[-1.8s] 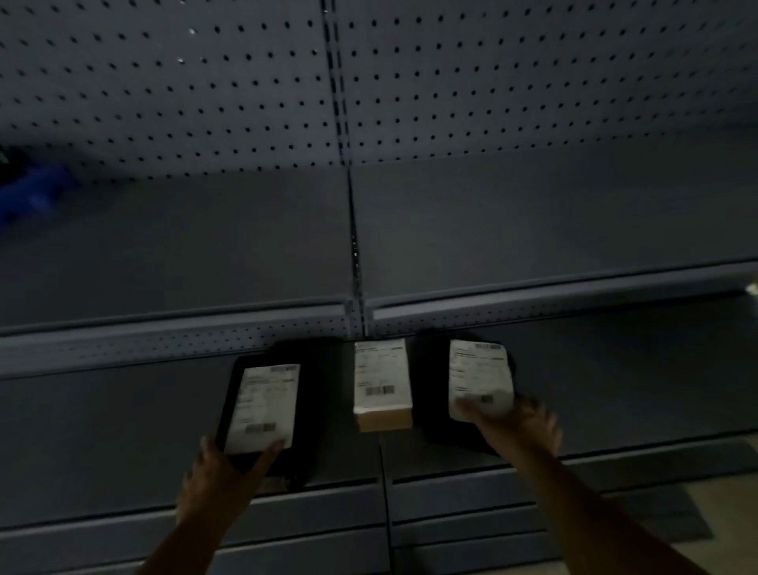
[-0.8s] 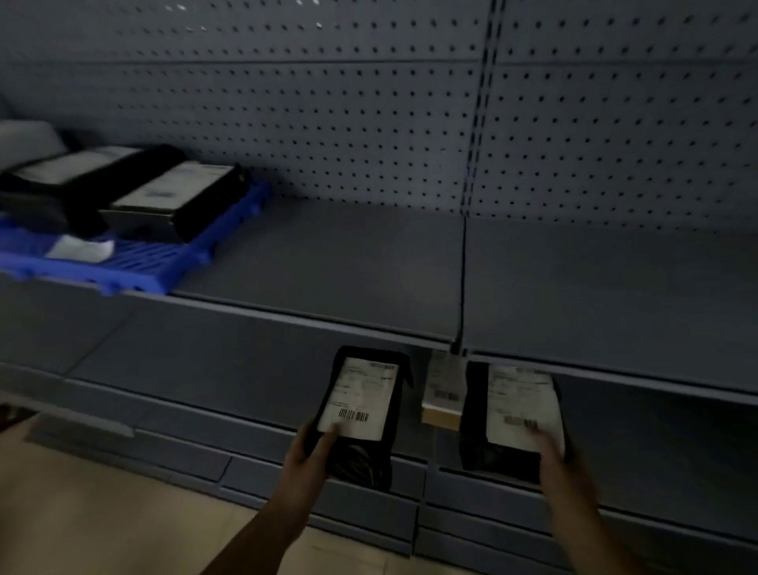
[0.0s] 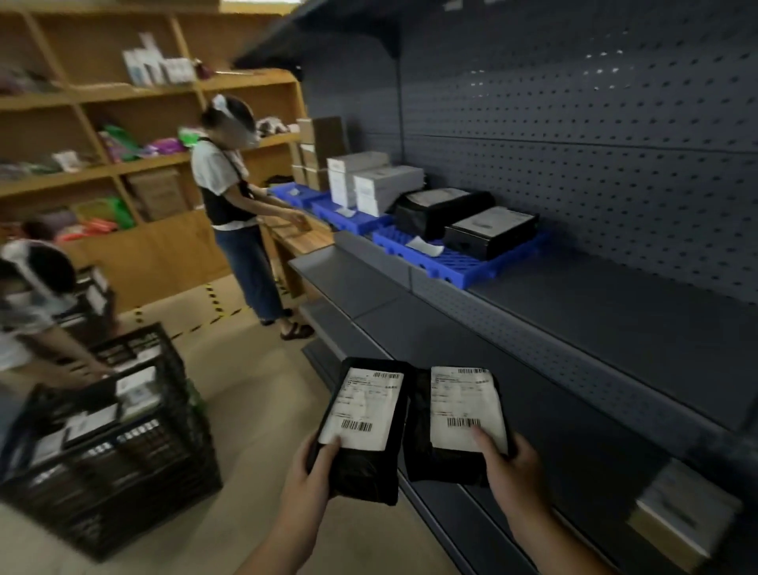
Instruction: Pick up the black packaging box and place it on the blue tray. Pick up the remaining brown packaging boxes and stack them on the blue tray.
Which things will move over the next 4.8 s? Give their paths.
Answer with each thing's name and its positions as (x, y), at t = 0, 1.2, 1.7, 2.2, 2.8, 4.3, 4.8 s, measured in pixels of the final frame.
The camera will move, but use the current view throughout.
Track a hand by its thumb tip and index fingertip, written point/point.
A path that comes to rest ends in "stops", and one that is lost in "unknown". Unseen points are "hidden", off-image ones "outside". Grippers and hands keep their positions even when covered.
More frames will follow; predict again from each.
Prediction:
black parcel with white label: (366, 426) (394, 177) (441, 172) (435, 176) (436, 189) stops
black parcel with white label: (458, 422) (491, 194) (497, 202) (490, 208) stops
left hand: (336, 438)/(333, 429) (361, 173)/(372, 182) (407, 158)/(418, 167) (404, 166)/(406, 176) (403, 176)/(410, 187) (475, 325)/(495, 329) (568, 428)/(579, 415)
right hand: (474, 428)/(477, 431) (498, 174)/(514, 189) (507, 185)/(519, 208) (496, 193)/(515, 219) (496, 200)/(504, 216) (549, 366)/(558, 363) (651, 482)/(667, 491)

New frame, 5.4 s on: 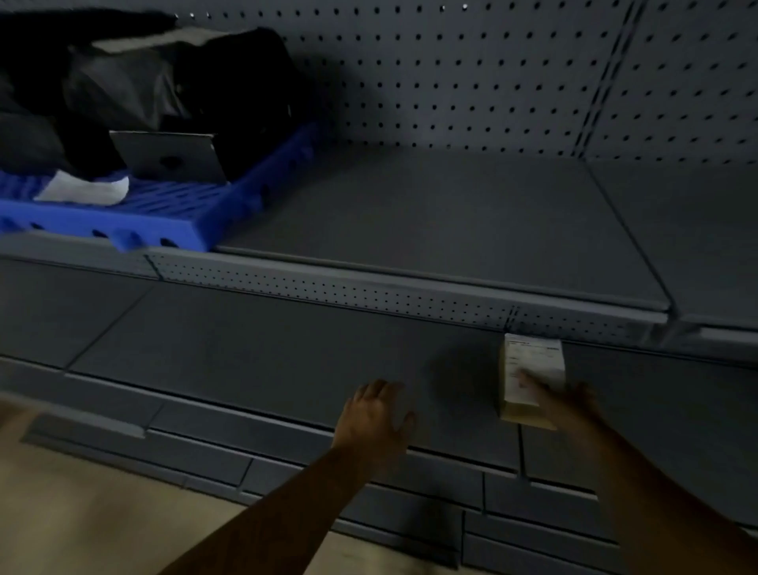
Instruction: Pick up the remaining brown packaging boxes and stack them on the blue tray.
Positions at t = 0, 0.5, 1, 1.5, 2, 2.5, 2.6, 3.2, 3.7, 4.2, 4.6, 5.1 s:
small brown cardboard box with white label: (532, 379) (447, 370) (118, 409) outside outside outside outside outside outside outside stops
left hand: (413, 410)/(405, 381) (337, 388)/(328, 366) outside outside outside outside outside outside outside outside outside outside
right hand: (518, 374)/(560, 387) (432, 364)/(452, 374) (82, 408)/(142, 422) outside outside outside outside outside outside outside outside outside

